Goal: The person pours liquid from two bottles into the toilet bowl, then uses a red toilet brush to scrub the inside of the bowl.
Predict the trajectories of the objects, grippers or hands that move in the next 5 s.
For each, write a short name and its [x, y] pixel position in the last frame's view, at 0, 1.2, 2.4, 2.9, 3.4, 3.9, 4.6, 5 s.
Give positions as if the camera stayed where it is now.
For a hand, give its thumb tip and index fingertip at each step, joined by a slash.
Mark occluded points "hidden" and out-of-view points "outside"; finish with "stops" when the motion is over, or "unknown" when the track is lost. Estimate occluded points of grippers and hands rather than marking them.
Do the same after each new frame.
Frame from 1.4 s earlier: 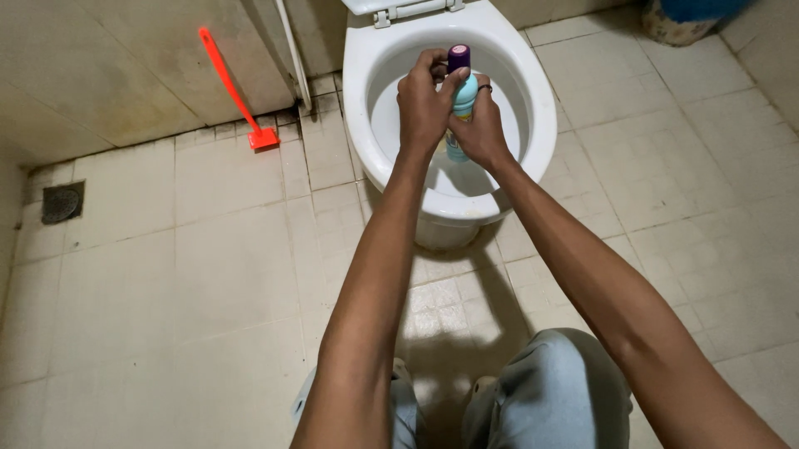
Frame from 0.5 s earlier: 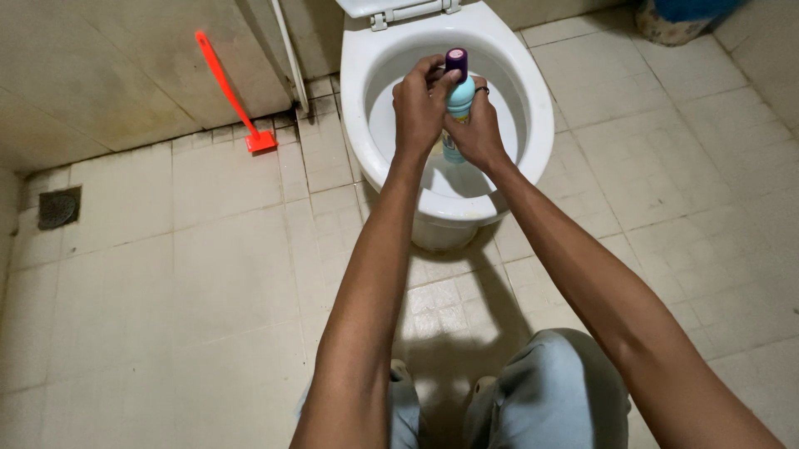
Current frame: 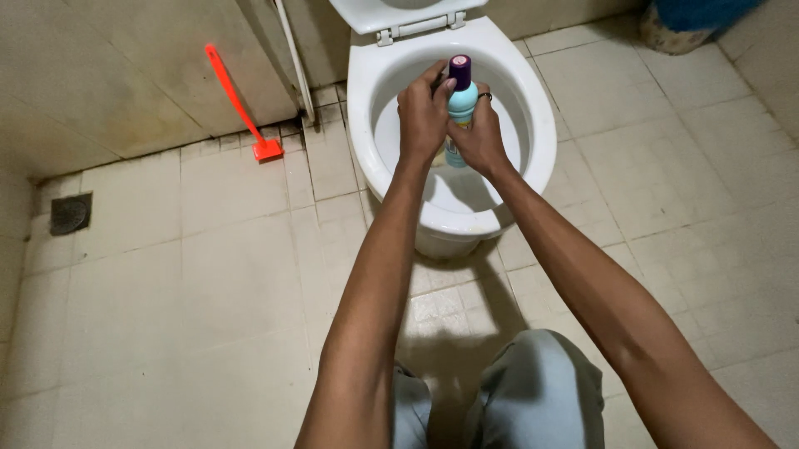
light blue cleaner bottle with purple cap: [461, 111] [460, 106] outside outside outside hidden hidden hidden
left hand: [453, 80]/[445, 62] [464, 79]/[447, 65] outside outside outside unknown
right hand: [445, 117]/[463, 85] [448, 115]/[462, 80] outside outside outside outside unknown

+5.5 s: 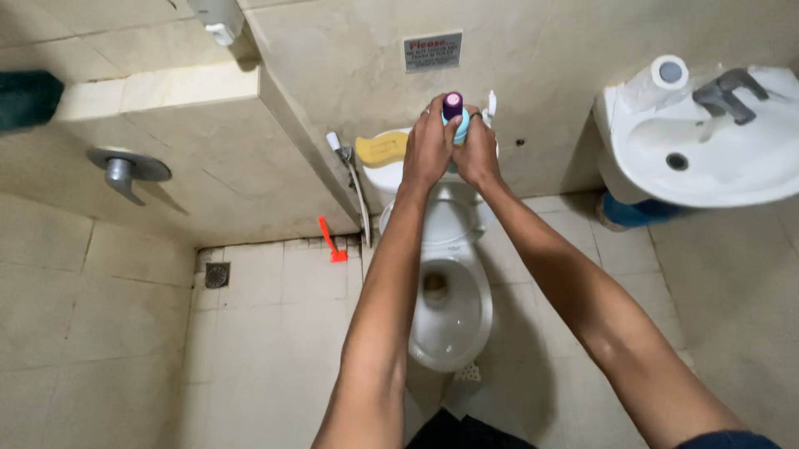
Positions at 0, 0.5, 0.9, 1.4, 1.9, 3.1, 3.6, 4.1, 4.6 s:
light blue cleaner bottle with purple cap: [458, 128] [459, 106] [464, 110] [470, 124] [474, 123] [454, 101] stops
left hand: [458, 117]/[447, 93] [460, 86]/[452, 70] [463, 90]/[459, 77] [471, 102]/[466, 94] [474, 106]/[469, 92] [406, 111]/[392, 96] [349, 161]/[330, 143] [280, 185]/[264, 168] [261, 190]/[245, 175]
right hand: [446, 117]/[459, 108] [447, 97]/[460, 79] [457, 88]/[465, 81] [461, 105]/[469, 97] [465, 107]/[472, 98] [408, 107]/[420, 80] [350, 154]/[356, 125] [285, 179]/[287, 152] [264, 184]/[268, 161]

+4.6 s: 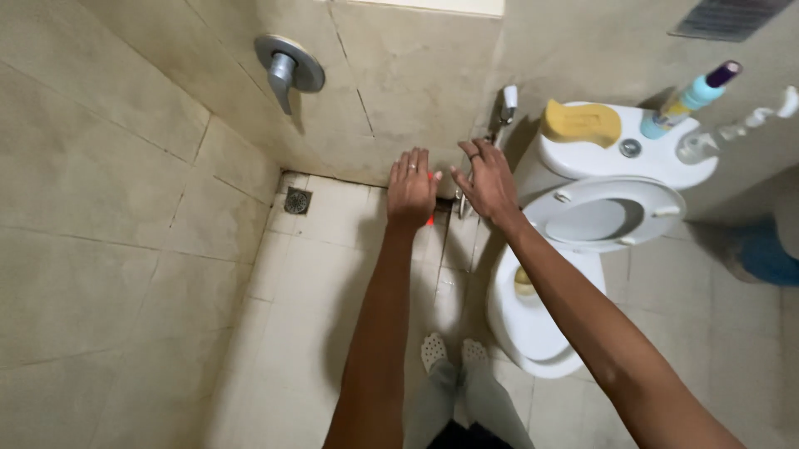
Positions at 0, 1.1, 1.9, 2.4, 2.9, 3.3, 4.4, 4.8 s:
red toilet brush: [432, 200] [432, 200] [432, 200] [430, 173] [425, 178] [424, 171] [486, 173] [524, 218]
left hand: [439, 173]/[424, 149] [426, 180]/[416, 167] [425, 184]/[417, 169] [425, 184]/[419, 172] [424, 185]/[420, 170] [427, 175]/[421, 158] [482, 185]/[475, 159] [532, 232]/[536, 204]
right hand: [453, 171]/[463, 142] [430, 178]/[436, 160] [430, 177]/[421, 159] [423, 174]/[425, 167] [428, 172]/[429, 166] [432, 168]/[433, 164] [488, 189]/[506, 190] [534, 245]/[546, 244]

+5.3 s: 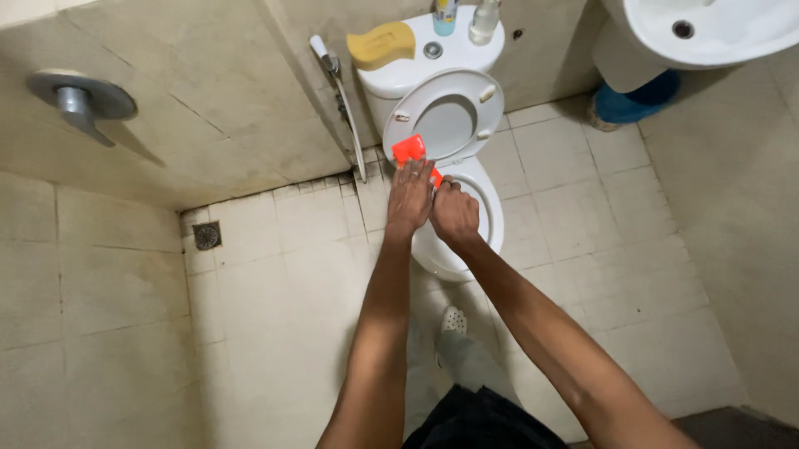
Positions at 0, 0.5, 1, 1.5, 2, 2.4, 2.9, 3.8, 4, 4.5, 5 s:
red toilet brush: [431, 172] [460, 186] [472, 195] [473, 214] [473, 243] [474, 251] [475, 248] [460, 242] [458, 243] [463, 249] [475, 253]
left hand: [431, 183]/[430, 161] [461, 200]/[459, 176] [468, 203]/[468, 183] [469, 229]/[470, 210] [466, 258]/[468, 241] [467, 262]/[468, 247] [470, 262]/[470, 247] [458, 256]/[456, 239] [458, 255]/[456, 238] [463, 257]/[462, 242] [473, 260]/[476, 245]
right hand: [436, 194]/[447, 188] [463, 208]/[476, 201] [474, 217]/[485, 211] [477, 243]/[486, 235] [475, 270]/[486, 260] [476, 271]/[485, 255] [477, 266]/[486, 252] [469, 261]/[471, 243] [468, 259]/[468, 241] [474, 262]/[472, 247] [489, 270]/[487, 254]

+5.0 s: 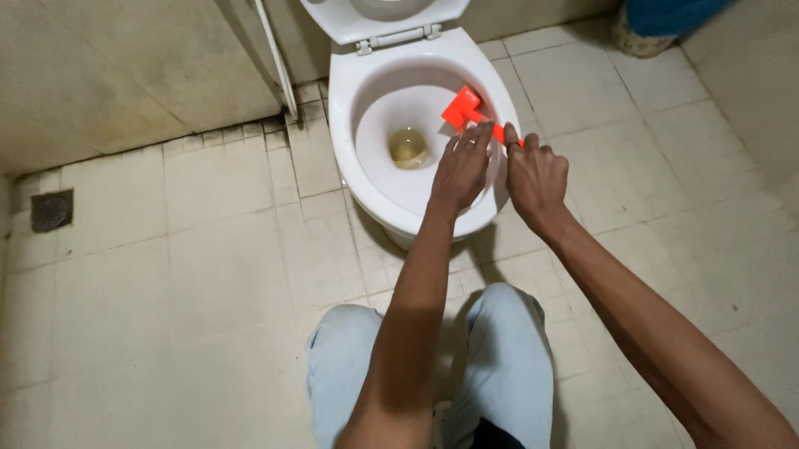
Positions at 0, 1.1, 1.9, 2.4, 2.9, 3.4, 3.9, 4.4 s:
red toilet brush: [492, 127] [429, 115] [481, 114] [486, 114] [442, 108] [456, 108] [494, 114] [477, 114]
left hand: [487, 152]/[489, 123] [430, 146]/[432, 113] [471, 152]/[485, 111] [486, 145]/[489, 112] [447, 142]/[446, 111] [461, 143]/[460, 109] [487, 153]/[502, 113] [474, 156]/[483, 114]
right hand: [520, 158]/[514, 124] [449, 160]/[447, 128] [510, 146]/[500, 117] [517, 150]/[510, 129] [471, 136]/[458, 107] [485, 130]/[474, 105] [531, 143]/[518, 115] [513, 141]/[499, 116]

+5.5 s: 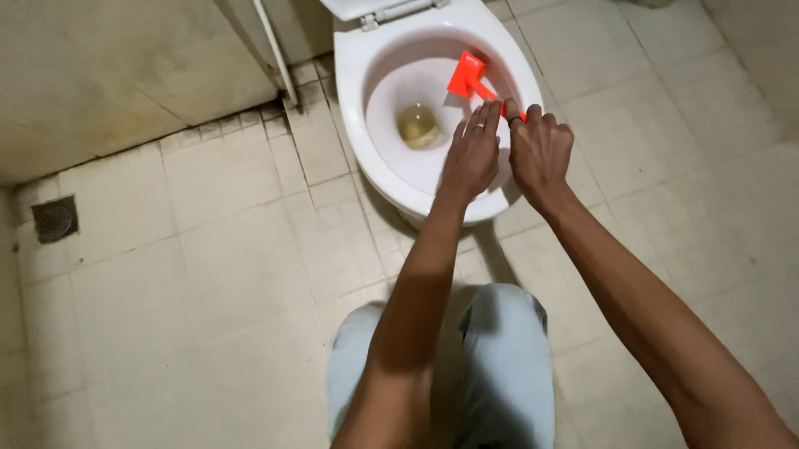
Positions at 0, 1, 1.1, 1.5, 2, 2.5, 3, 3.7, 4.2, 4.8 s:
red toilet brush: [492, 99] [509, 146] [504, 135] [481, 116] [487, 132] [498, 146] [476, 121] [475, 124] [493, 154] [478, 122]
left hand: [494, 139]/[496, 103] [505, 195]/[512, 156] [499, 184]/[503, 146] [477, 168]/[480, 129] [488, 181]/[491, 144] [493, 201]/[503, 163] [476, 175]/[480, 136] [479, 176]/[479, 140] [497, 199]/[499, 165] [480, 176]/[483, 131]
right hand: [525, 133]/[516, 101] [522, 204]/[532, 158] [515, 188]/[526, 149] [493, 170]/[499, 128] [504, 191]/[507, 153] [508, 212]/[517, 165] [493, 177]/[494, 154] [491, 185]/[494, 148] [505, 221]/[509, 201] [492, 176]/[498, 138]

